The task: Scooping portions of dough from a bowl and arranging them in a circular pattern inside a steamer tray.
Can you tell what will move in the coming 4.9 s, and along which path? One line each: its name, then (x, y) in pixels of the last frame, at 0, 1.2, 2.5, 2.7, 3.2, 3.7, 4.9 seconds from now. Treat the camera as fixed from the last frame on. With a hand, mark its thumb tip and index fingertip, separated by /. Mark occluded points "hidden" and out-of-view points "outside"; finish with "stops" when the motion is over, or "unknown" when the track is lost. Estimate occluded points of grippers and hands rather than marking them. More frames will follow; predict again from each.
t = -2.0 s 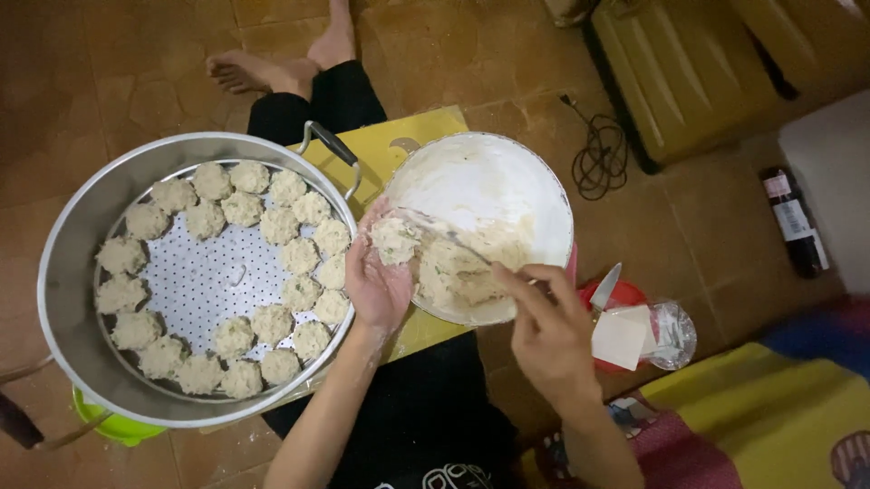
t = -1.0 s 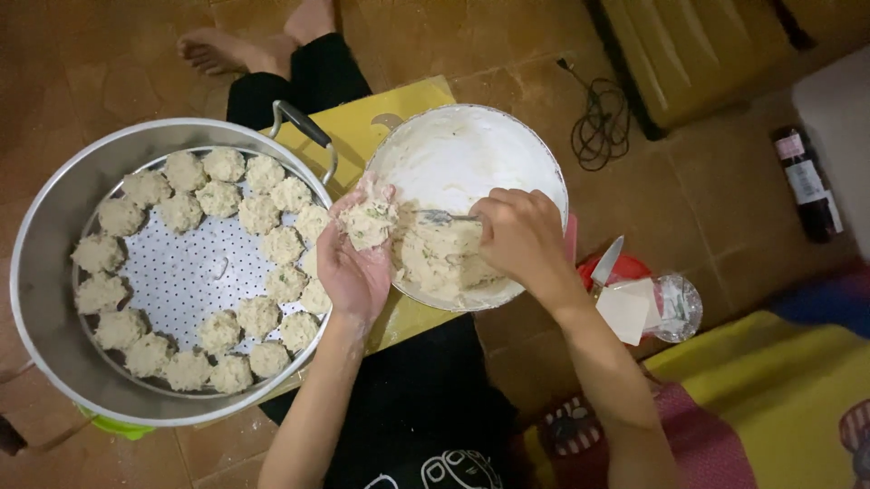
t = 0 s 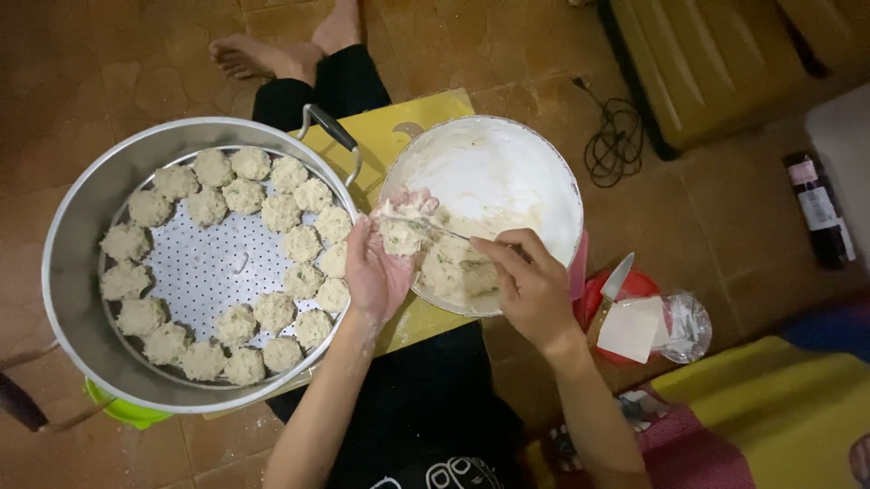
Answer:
metal fork: (451, 234) (468, 242) (476, 248) (476, 251) (460, 263) (479, 245) (457, 256)
dough ball: (402, 231) (399, 231) (403, 212) (398, 214) (389, 218) (393, 218) (398, 220)
left hand: (361, 217)/(399, 188) (379, 218)/(394, 193) (370, 217)/(384, 180) (379, 223)/(382, 184) (367, 239)/(384, 194) (357, 218)/(380, 175) (362, 217)/(393, 187)
right hand: (502, 253)/(475, 245) (523, 271)/(502, 263) (533, 283)/(506, 272) (532, 283)/(504, 271) (509, 290)/(484, 273) (533, 276)/(511, 260) (504, 285)/(477, 279)

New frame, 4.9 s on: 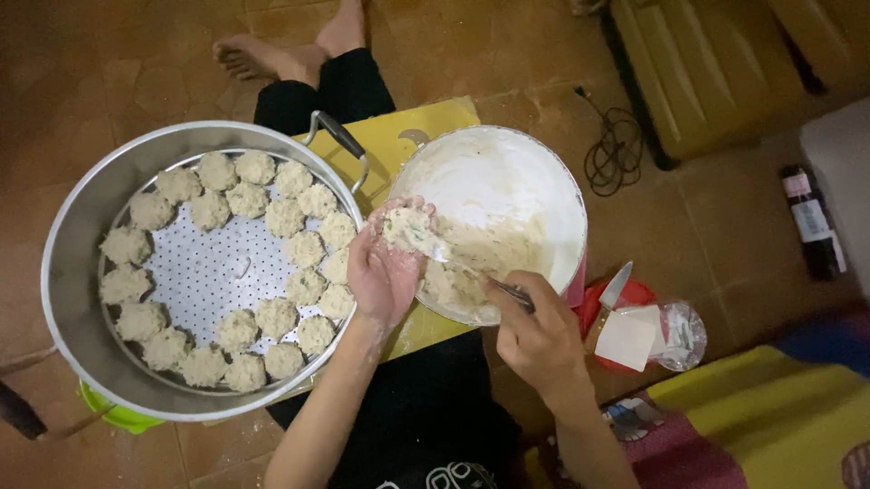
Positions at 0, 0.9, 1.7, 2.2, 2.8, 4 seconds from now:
metal fork: (465, 266) (463, 253) (484, 260) (476, 252) (468, 246) (467, 267)
right hand: (511, 296)/(485, 289) (508, 286)/(476, 272) (532, 294)/(511, 277) (532, 288)/(508, 278) (518, 285)/(493, 271) (516, 294)/(492, 287)

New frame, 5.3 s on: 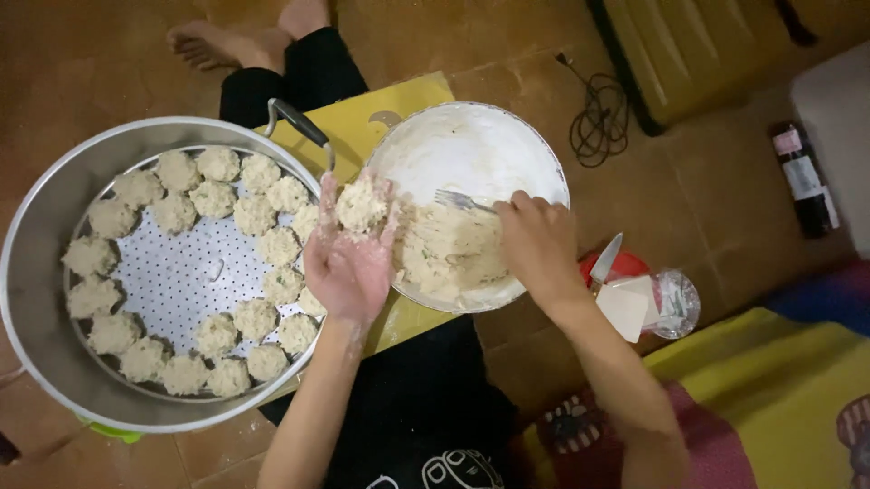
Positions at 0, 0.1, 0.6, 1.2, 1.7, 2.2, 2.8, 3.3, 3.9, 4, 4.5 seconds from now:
metal fork: (492, 211) (479, 199) (459, 208) (471, 207) (446, 225) (467, 223) (442, 238) (445, 230) (439, 227) (450, 227) (451, 237)
left hand: (317, 224)/(329, 172) (313, 228)/(327, 171) (318, 233)/(334, 175) (327, 221)/(345, 173) (364, 217)/(369, 184) (366, 213)/(370, 183) (360, 216)/(355, 179) (359, 219)/(356, 180) (359, 216)/(363, 180) (352, 214)/(362, 180) (330, 216)/(364, 181)
right hand: (517, 226)/(499, 215) (495, 221)/(488, 202) (470, 203)/(478, 210) (495, 218)/(482, 214) (485, 232)/(461, 229) (525, 238)/(499, 235) (494, 279)/(469, 273) (499, 267)/(474, 256) (491, 249)/(461, 246) (500, 249)/(475, 239) (510, 263)/(478, 254)

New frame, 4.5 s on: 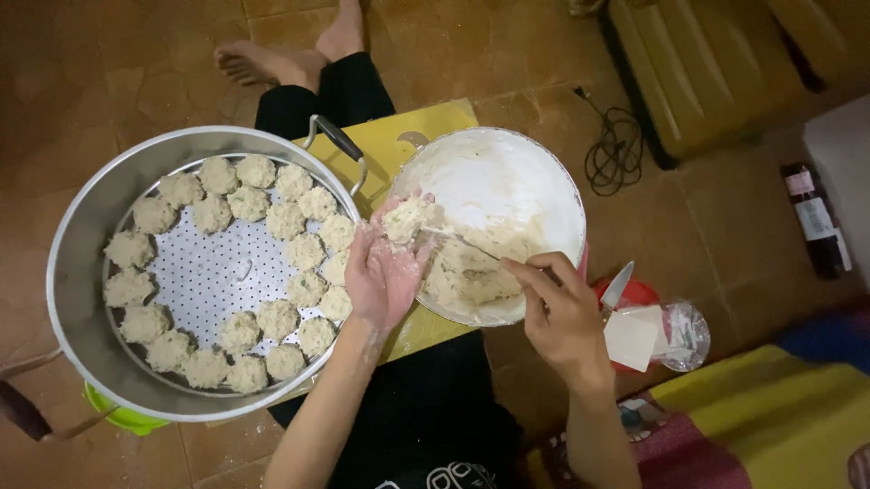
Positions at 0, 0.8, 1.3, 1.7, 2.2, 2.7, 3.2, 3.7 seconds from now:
metal fork: (476, 249) (493, 237) (473, 266) (473, 266) (497, 262) (468, 251) (466, 281) (461, 285)
dough ball: (406, 220) (409, 220) (404, 215) (409, 213) (405, 224) (399, 230) (397, 235) (389, 239)
left hand: (364, 223)/(397, 192) (359, 216)/(395, 186) (340, 225)/(390, 186) (345, 240)/(387, 191) (357, 225)/(389, 184) (357, 226)/(390, 189) (358, 233)/(393, 202) (352, 244)/(379, 211)
right hand: (531, 276)/(501, 266) (543, 267)/(516, 256) (522, 295)/(498, 291) (525, 297)/(491, 286) (548, 296)/(521, 284) (519, 287)/(490, 270) (530, 316)/(488, 295) (528, 323)/(489, 301)

